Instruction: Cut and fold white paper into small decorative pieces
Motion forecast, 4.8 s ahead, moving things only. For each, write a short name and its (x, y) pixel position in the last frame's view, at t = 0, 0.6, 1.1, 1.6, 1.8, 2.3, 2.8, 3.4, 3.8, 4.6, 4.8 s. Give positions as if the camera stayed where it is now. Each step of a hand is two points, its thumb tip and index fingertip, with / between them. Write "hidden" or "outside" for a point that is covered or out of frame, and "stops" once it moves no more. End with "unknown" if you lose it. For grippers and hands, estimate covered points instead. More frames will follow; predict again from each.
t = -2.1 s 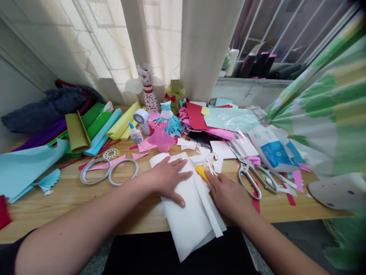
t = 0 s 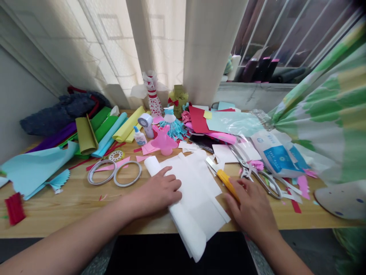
white paper roll: (178, 209) (162, 222) (97, 162) (55, 124) (70, 132) (64, 139) stops
narrow white paper strip: (213, 197) (216, 182) (219, 171) (182, 209) (177, 216) (174, 190) (183, 187) (184, 163) (175, 161) (176, 166) (175, 168)
left hand: (175, 191)/(171, 198) (158, 205)/(162, 210) unknown
right hand: (226, 193)/(228, 180) (212, 188)/(208, 184) (212, 193)/(210, 192) (203, 208)/(193, 200) (204, 207)/(192, 195) (186, 190)/(194, 203) (195, 189)/(200, 204) (202, 157)/(196, 144) (176, 153)/(177, 155) (175, 171)/(175, 163) (175, 171)/(177, 166)

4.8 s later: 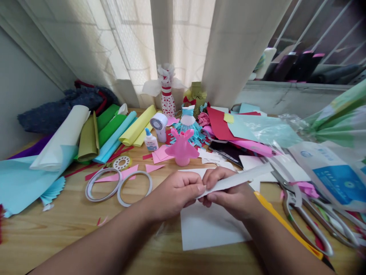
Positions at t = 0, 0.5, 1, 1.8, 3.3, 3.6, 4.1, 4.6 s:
narrow white paper strip: (205, 192) (206, 187) (204, 188) (206, 187) (206, 180) (207, 178) (208, 179) (211, 180)
left hand: (209, 187)/(207, 205) (206, 184)/(208, 202) (198, 189)/(195, 205) (200, 191)/(198, 200) (204, 185)/(205, 194) (201, 184)/(200, 195) (202, 184)/(200, 197) (209, 186)/(205, 197)
right hand: (208, 199)/(210, 191) (209, 192)/(212, 190) (205, 187)/(210, 186) (209, 186)/(212, 181) (207, 180)/(204, 183) (209, 177)/(205, 176) (211, 176)/(208, 176) (207, 188)/(208, 182)

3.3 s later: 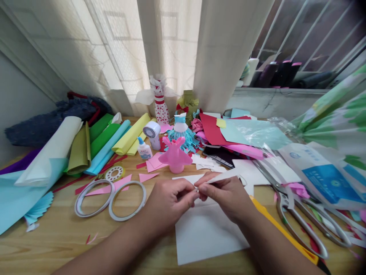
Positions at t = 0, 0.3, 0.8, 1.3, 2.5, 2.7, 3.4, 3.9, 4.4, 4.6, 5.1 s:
narrow white paper strip: (198, 188) (199, 185) (200, 186) (202, 187) (202, 182) (203, 179) (207, 177) (213, 173) (222, 165) (227, 164) (226, 165)
left hand: (196, 193)/(198, 202) (193, 191)/(192, 203) (194, 192)/(193, 205) (201, 194)/(197, 205) (188, 192)/(189, 202) (191, 191)/(190, 203) (197, 193)/(193, 202) (197, 192)/(193, 201) (196, 193)/(192, 200) (195, 186)/(190, 195) (191, 190)/(190, 178)
right hand: (199, 187)/(196, 191) (200, 184)/(197, 183) (203, 183)/(200, 183) (198, 196)/(199, 189) (215, 169)/(212, 171) (216, 167)/(209, 168) (203, 177)/(205, 183) (204, 175)/(205, 182) (217, 164)/(218, 174) (222, 160)/(222, 168) (225, 160)/(226, 169)

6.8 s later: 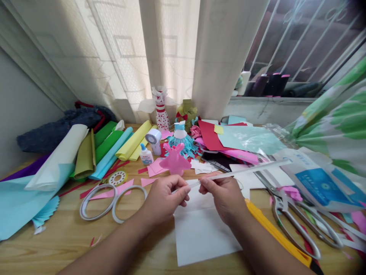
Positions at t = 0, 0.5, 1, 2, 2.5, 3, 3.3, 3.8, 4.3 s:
narrow white paper strip: (229, 175) (234, 166) (255, 191) (250, 179) (256, 201) (248, 179) (253, 215) (253, 189) (246, 208)
left hand: (191, 186)/(187, 194) (178, 174)/(175, 181) (191, 184)/(188, 197) (190, 183)/(187, 195) (195, 186)/(191, 199) (192, 184)/(189, 197) (192, 186)/(190, 201) (185, 178)/(184, 188) (192, 185)/(189, 193)
right hand: (201, 178)/(201, 186) (215, 167)/(215, 174) (194, 187)/(194, 197) (197, 182)/(197, 188) (196, 186)/(197, 193) (195, 189)/(196, 195) (193, 191)/(195, 200) (205, 179)/(204, 184) (194, 187)/(197, 195)

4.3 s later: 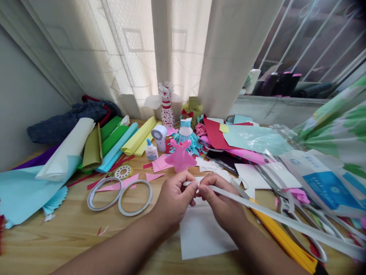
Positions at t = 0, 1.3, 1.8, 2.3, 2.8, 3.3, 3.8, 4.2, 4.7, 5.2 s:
narrow white paper strip: (254, 206) (255, 191) (244, 182) (242, 182) (235, 184) (237, 183) (233, 177) (235, 188) (236, 181) (232, 186)
left hand: (199, 182)/(195, 189) (202, 185)/(196, 192) (199, 184)/(194, 190) (203, 186)/(199, 190) (200, 187)/(195, 191) (202, 186)/(197, 192) (200, 184)/(195, 189) (201, 187)/(197, 193) (206, 192)/(201, 194) (200, 186)/(199, 195)

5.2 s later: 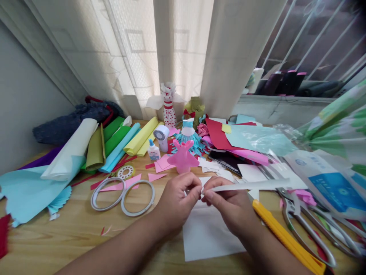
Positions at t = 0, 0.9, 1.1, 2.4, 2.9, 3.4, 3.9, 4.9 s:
narrow white paper strip: (236, 186) (240, 187) (241, 182) (238, 186) (237, 196) (237, 191) (229, 181) (232, 191)
left hand: (203, 186)/(202, 196) (205, 190)/(204, 201) (207, 192)/(205, 203) (203, 189)/(201, 192) (201, 189)/(201, 197) (204, 191)/(204, 200) (205, 188)/(202, 195) (204, 192)/(203, 201)
right hand: (205, 190)/(206, 194) (207, 191)/(208, 197) (210, 183)/(211, 189) (207, 188)/(209, 192) (205, 190)/(206, 196) (206, 190)/(207, 195) (208, 186)/(209, 190) (206, 192)/(208, 198)

